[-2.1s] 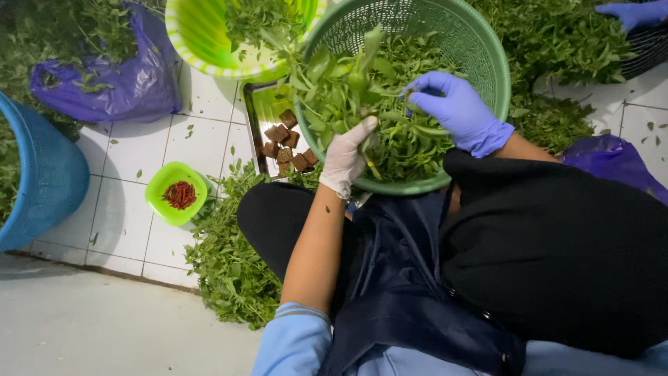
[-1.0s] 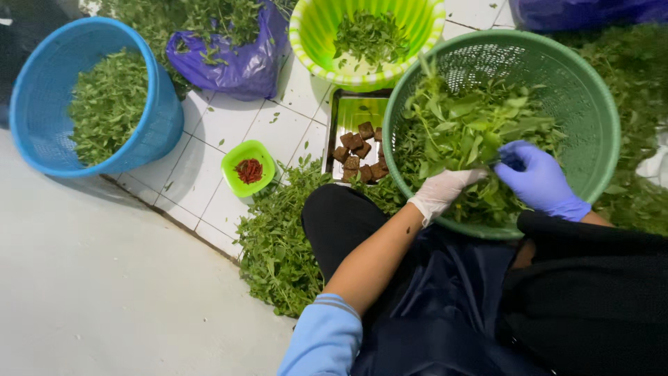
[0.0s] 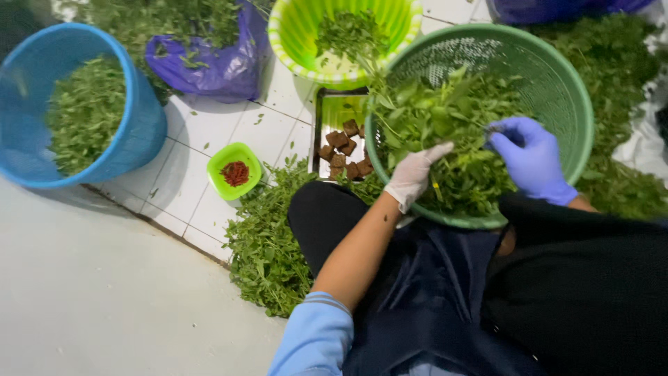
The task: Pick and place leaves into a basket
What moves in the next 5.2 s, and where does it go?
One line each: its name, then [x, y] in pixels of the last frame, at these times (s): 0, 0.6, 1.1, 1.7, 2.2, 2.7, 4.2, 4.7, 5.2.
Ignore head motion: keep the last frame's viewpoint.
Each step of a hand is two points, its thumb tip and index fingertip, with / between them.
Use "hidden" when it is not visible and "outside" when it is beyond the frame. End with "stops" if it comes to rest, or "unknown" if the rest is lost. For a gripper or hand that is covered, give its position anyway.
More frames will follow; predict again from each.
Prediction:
bunch of leafy green stems: [423, 113] [413, 107] [424, 118] [434, 114] [417, 112] [429, 113] [414, 109] [411, 109] [446, 114]
left hand: [452, 151]/[451, 149] [418, 168]/[444, 152] [444, 160]/[442, 160] [454, 161]/[432, 162] [411, 149]/[445, 149] [456, 155]/[449, 147] [449, 164]/[452, 152] [454, 158]/[439, 153] [439, 173]/[469, 168]
right hand: [491, 142]/[491, 134] [528, 121]/[539, 97] [499, 114]/[480, 110] [512, 131]/[506, 136] [555, 102]/[551, 79] [493, 130]/[485, 127] [485, 148]/[479, 149] [528, 119]/[534, 99] [477, 142]/[485, 136]

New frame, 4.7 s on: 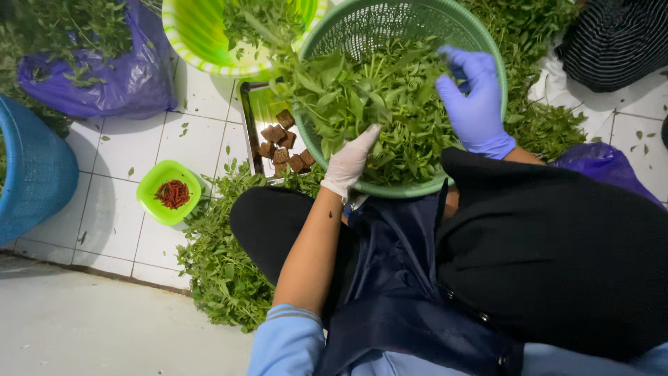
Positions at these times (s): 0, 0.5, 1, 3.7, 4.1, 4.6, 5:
bunch of leafy green stems: [332, 94] [367, 92] [366, 90] [339, 86] [328, 88] [337, 87] [343, 87]
left hand: [384, 136]/[371, 132] [376, 151]/[403, 140] [401, 150]/[390, 145] [379, 129]/[380, 123] [382, 127]/[371, 116] [378, 130]/[376, 119] [389, 133]/[392, 118]
right hand: [440, 86]/[440, 65] [400, 116]/[406, 109] [407, 116]/[413, 96] [401, 110]/[406, 104] [414, 109]/[415, 94] [402, 121]/[394, 111] [415, 111]/[408, 119]

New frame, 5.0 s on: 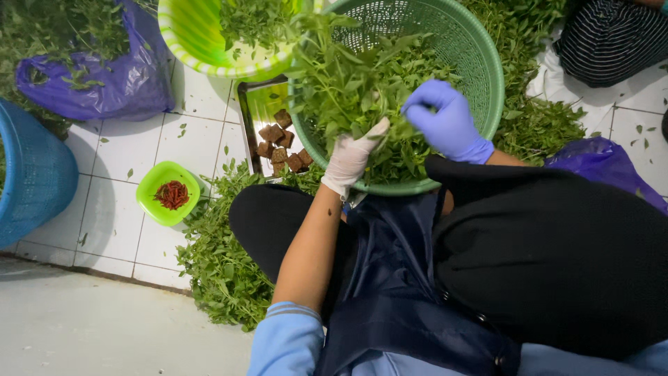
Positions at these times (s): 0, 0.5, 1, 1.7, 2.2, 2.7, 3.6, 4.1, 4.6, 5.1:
bunch of leafy green stems: [339, 86] [365, 88] [375, 91] [376, 93] [378, 98] [376, 99] [384, 96] [363, 94] [365, 96] [349, 93]
left hand: [386, 132]/[389, 116] [401, 150]/[390, 119] [400, 153]/[396, 132] [399, 151]/[396, 132] [399, 156]/[397, 140] [363, 143]/[403, 148] [392, 155]/[392, 136] [393, 140]/[388, 126] [395, 142]/[391, 123] [375, 140]/[371, 140]
right hand: [411, 109]/[405, 117] [406, 90]/[394, 93] [426, 79]/[436, 96] [432, 68]/[418, 73] [432, 79]/[434, 81] [434, 90]/[437, 91] [471, 56]/[467, 63] [416, 72]/[405, 79] [393, 103]/[405, 99] [408, 101]/[403, 102]

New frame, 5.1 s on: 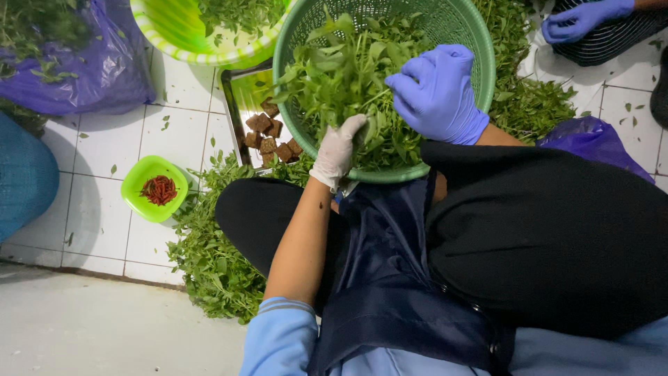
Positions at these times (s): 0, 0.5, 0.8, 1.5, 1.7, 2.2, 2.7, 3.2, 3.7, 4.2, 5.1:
bunch of leafy green stems: [336, 78] [333, 79] [345, 84] [361, 92] [359, 90] [358, 82] [372, 73] [371, 69] [363, 72] [361, 69] [359, 62]
left hand: [364, 127]/[361, 127] [361, 127]/[371, 112] [360, 119]/[369, 113] [362, 142]/[381, 130] [359, 143]/[374, 132] [386, 133]/[386, 112] [372, 125]/[352, 96] [362, 117]/[324, 74] [357, 117]/[301, 84] [357, 109]/[347, 112] [359, 102]/[346, 85]
right hand: [397, 85]/[392, 86] [433, 49]/[425, 54] [405, 69]/[391, 70] [413, 69]/[436, 78] [420, 66]/[417, 76] [389, 108]/[388, 60] [400, 87]/[393, 73] [444, 43]/[443, 17] [410, 81]/[414, 46] [417, 75]/[421, 50] [465, 63]/[470, 50]

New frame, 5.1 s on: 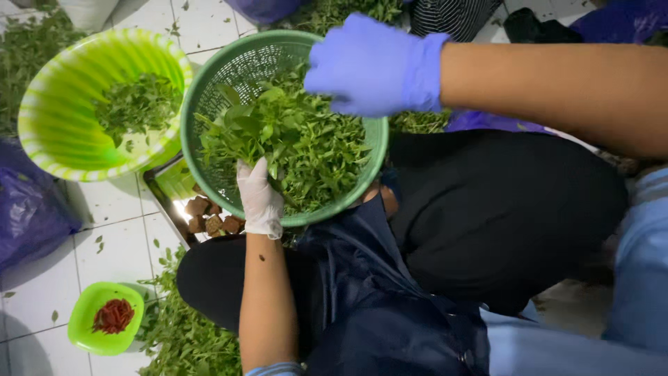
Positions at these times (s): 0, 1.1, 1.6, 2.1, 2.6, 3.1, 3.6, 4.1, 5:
bunch of leafy green stems: [254, 127] [245, 130] [238, 146] [218, 153] [221, 149] [230, 143] [226, 146] stops
left hand: [268, 161]/[252, 150] [275, 162]/[254, 156] [278, 176]/[259, 162] [225, 176]/[240, 166] [226, 171]/[238, 171] [272, 184]/[252, 155] [254, 172]/[249, 155] [241, 162]/[229, 171] [247, 165]/[236, 159]
right hand: [329, 105]/[329, 93] [308, 164]/[345, 154] [271, 121]/[258, 120] [256, 140]/[244, 140] [237, 99]/[216, 90] [279, 127]/[282, 133] [277, 123]/[283, 137] [267, 121]/[272, 139] [277, 109]/[282, 124]

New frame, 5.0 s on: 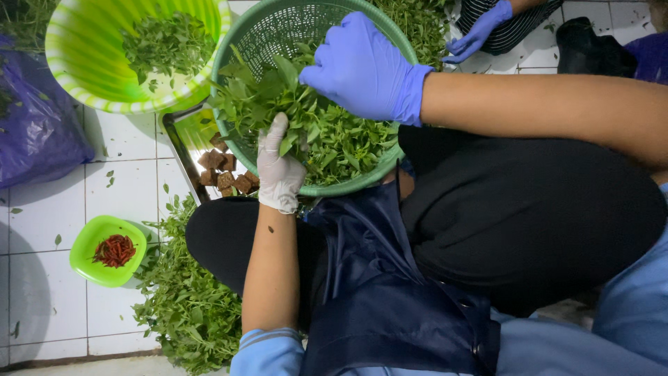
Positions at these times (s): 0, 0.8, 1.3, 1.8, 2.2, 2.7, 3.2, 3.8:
bunch of leafy green stems: [267, 97] [272, 92] [277, 89] [279, 89] [278, 96] [280, 99] [274, 95] [267, 92]
left hand: [285, 123]/[270, 117] [281, 118]/[268, 117] [291, 114]/[277, 117] [294, 116]/[283, 126] [293, 118]/[284, 123] [290, 125]/[275, 125] stops
right hand: [330, 69]/[333, 85] [320, 70]/[313, 68] [324, 57]/[330, 66] [330, 78]/[316, 72] [322, 117]/[318, 107] [329, 123]/[333, 117] [322, 127]/[325, 114] [333, 100]/[327, 103]

